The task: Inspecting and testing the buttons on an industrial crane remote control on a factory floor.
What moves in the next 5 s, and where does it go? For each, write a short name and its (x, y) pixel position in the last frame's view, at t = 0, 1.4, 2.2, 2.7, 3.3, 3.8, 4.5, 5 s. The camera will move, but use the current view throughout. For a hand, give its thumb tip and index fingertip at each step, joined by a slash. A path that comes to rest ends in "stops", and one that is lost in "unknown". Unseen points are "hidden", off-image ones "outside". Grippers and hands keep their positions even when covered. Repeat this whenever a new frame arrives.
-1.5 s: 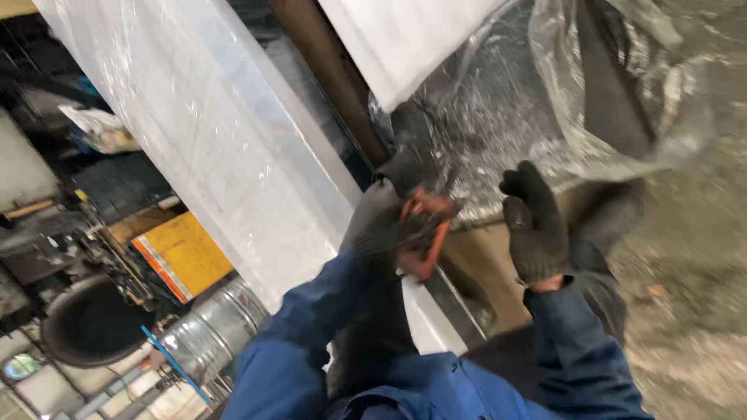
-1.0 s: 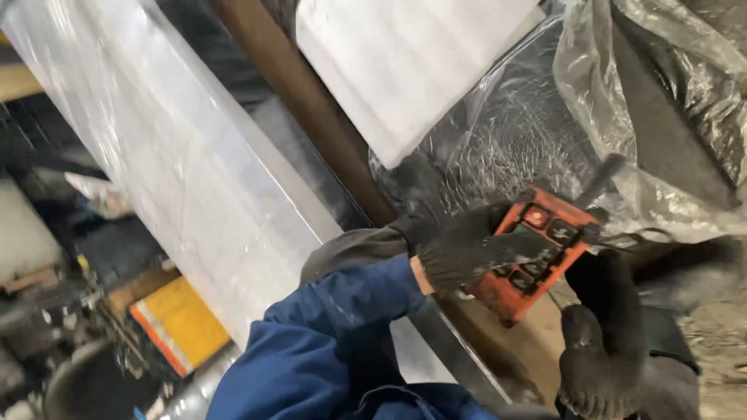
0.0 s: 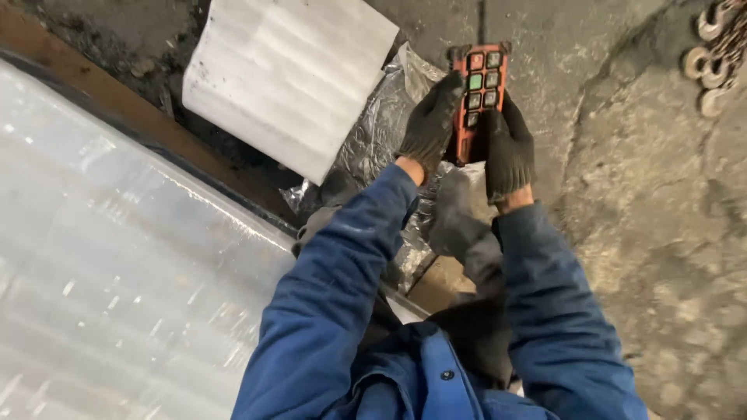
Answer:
orange and black crane remote control: (480, 99) (503, 95) (511, 95) (538, 101) (503, 115) (509, 128) (520, 126) (505, 136)
left hand: (460, 90)/(463, 80) (504, 112)/(491, 74) (500, 103)/(508, 78) (522, 111)/(519, 86) (525, 127)/(518, 107) (485, 116)/(493, 102) (527, 144)/(512, 101) (500, 135)/(505, 109)
right hand: (491, 112)/(493, 93) (533, 111)/(541, 93) (529, 99)/(548, 69) (576, 110)/(595, 83) (526, 130)/(523, 108) (539, 121)/(524, 116) (543, 129)/(538, 122) (530, 134)/(537, 122)

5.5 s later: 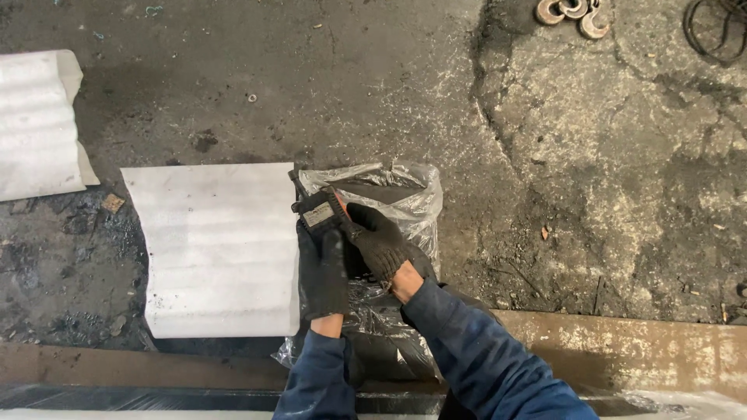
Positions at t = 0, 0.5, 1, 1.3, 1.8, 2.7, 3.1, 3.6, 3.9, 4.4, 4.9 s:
orange and black crane remote control: (330, 231) (330, 232) (342, 230) (346, 227) (330, 226) (354, 215) (339, 213) (328, 212) (322, 217) (340, 201) (363, 196)
left hand: (335, 236)/(307, 217) (329, 242)/(326, 217) (318, 236)/(314, 221) (325, 237)/(320, 216) (356, 244)/(322, 214) (325, 230)/(321, 205) (347, 228)/(328, 200) (312, 222)/(300, 207) (337, 224)/(303, 208) (329, 226)/(322, 193) (348, 221)/(346, 204)
right hand: (347, 224)/(350, 210) (353, 215)/(356, 201) (351, 216)/(347, 215) (354, 213)/(351, 207) (356, 217)/(353, 209) (370, 188)/(351, 191) (339, 220)/(346, 207) (352, 195)/(337, 199) (339, 212)/(335, 206) (365, 181)/(341, 185) (382, 184)/(361, 174)

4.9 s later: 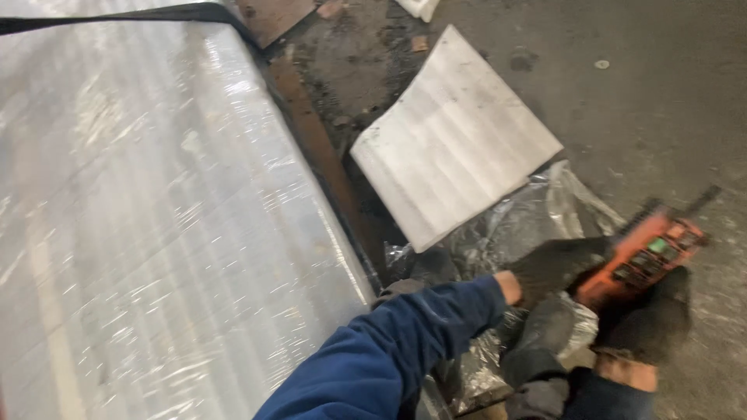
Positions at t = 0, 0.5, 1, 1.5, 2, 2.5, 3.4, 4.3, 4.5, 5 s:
orange and black crane remote control: (640, 261) (601, 233) (571, 233) (552, 232) (559, 234) (559, 233) (563, 234) (570, 237) stops
left hand: (598, 262)/(608, 249) (574, 242)/(585, 237) (548, 279)/(559, 251) (524, 225)/(540, 223) (529, 238)/(533, 217) (523, 233)/(531, 216) (525, 226)/(535, 224) (538, 223)/(544, 216) (537, 225)/(546, 222) (538, 228)/(545, 224)
right hand: (682, 274)/(663, 245) (677, 252)/(659, 234) (647, 249)/(627, 232) (597, 226)/(604, 215) (584, 231)/(595, 216) (583, 231)/(602, 213) (591, 237)/(614, 217) (597, 244)/(616, 226) stops

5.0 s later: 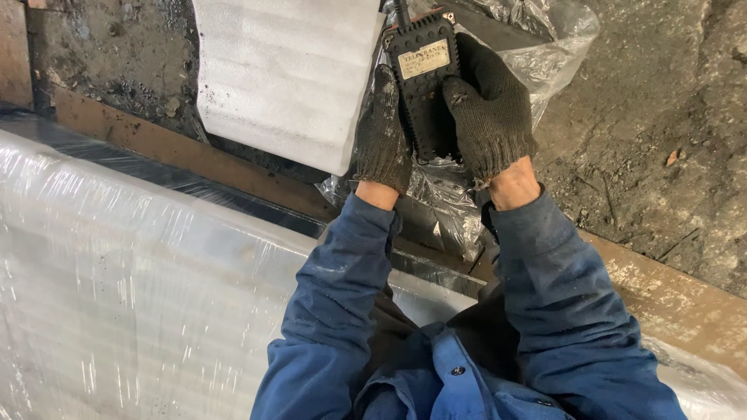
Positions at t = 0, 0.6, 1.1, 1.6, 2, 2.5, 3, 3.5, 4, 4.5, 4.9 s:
orange and black crane remote control: (428, 87) (428, 87) (423, 89) (432, 86) (437, 87) (441, 86) (437, 90) (442, 87) (442, 83) (441, 81) (447, 89)
left hand: (392, 96)/(400, 79) (399, 95)/(397, 70) (424, 99)/(420, 77) (391, 101)/(406, 81) (402, 95)/(411, 74) (398, 90)/(408, 73) (395, 92)/(405, 72) (396, 96)/(409, 74) (394, 106)/(403, 81) (405, 113)/(408, 85) (409, 103)/(414, 77)
right hand: (453, 88)/(457, 44) (453, 86)/(471, 36) (466, 70)/(473, 34) (463, 73)/(461, 43) (460, 76)/(465, 40) (460, 75)/(465, 40) (458, 80)/(461, 41) (466, 75)/(470, 42) (463, 72)/(464, 39) (491, 63)/(471, 38) (474, 69)/(466, 39)

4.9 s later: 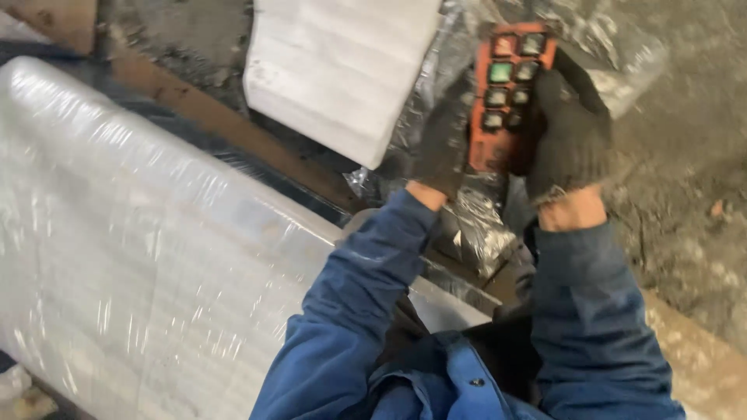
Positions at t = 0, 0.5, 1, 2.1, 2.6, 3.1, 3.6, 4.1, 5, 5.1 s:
orange and black crane remote control: (509, 97) (495, 95) (530, 92) (552, 98) (551, 97) (552, 97) stops
left hand: (464, 106)/(473, 82) (468, 99)/(475, 74) (514, 92)/(524, 85) (532, 81)/(518, 68) (531, 82)/(520, 69) (530, 80)/(518, 68) (535, 82)/(520, 69) (532, 81)/(522, 70) (540, 78)/(530, 61) (541, 74)/(532, 62)
right hand: (549, 79)/(544, 49) (544, 58)/(530, 41) (570, 76)/(556, 55) (576, 61)/(566, 47) (577, 68)/(565, 51) (573, 66)/(565, 46) (569, 68)/(563, 47) (570, 67)/(563, 45) (578, 60)/(574, 39) (575, 61)/(572, 36)

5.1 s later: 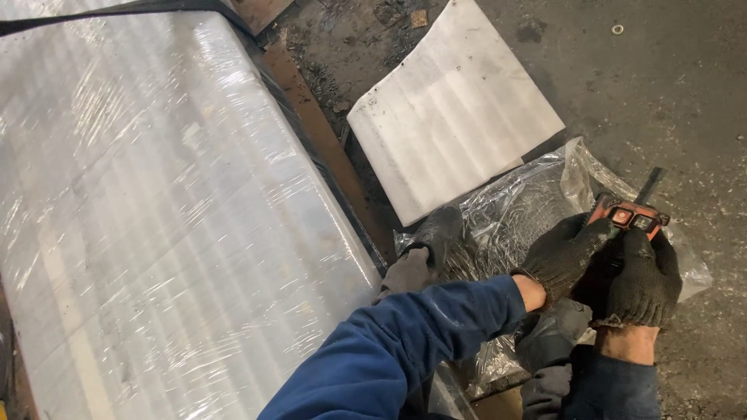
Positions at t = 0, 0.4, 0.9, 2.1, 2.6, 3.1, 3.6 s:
orange and black crane remote control: (612, 249) (613, 247) (610, 243) (597, 271) (594, 235) (598, 228) (592, 225)
left hand: (610, 227)/(602, 223) (611, 228)/(602, 223) (601, 222)/(603, 221) (532, 300)/(531, 298) (566, 245)/(573, 225) (593, 202)/(598, 212) (566, 200)/(581, 198)
right hand: (638, 234)/(640, 220) (639, 232)/(639, 223) (650, 234)/(643, 225) (666, 240)/(661, 228) (619, 239)/(613, 230) (629, 240)/(645, 223) (614, 240)/(620, 228)

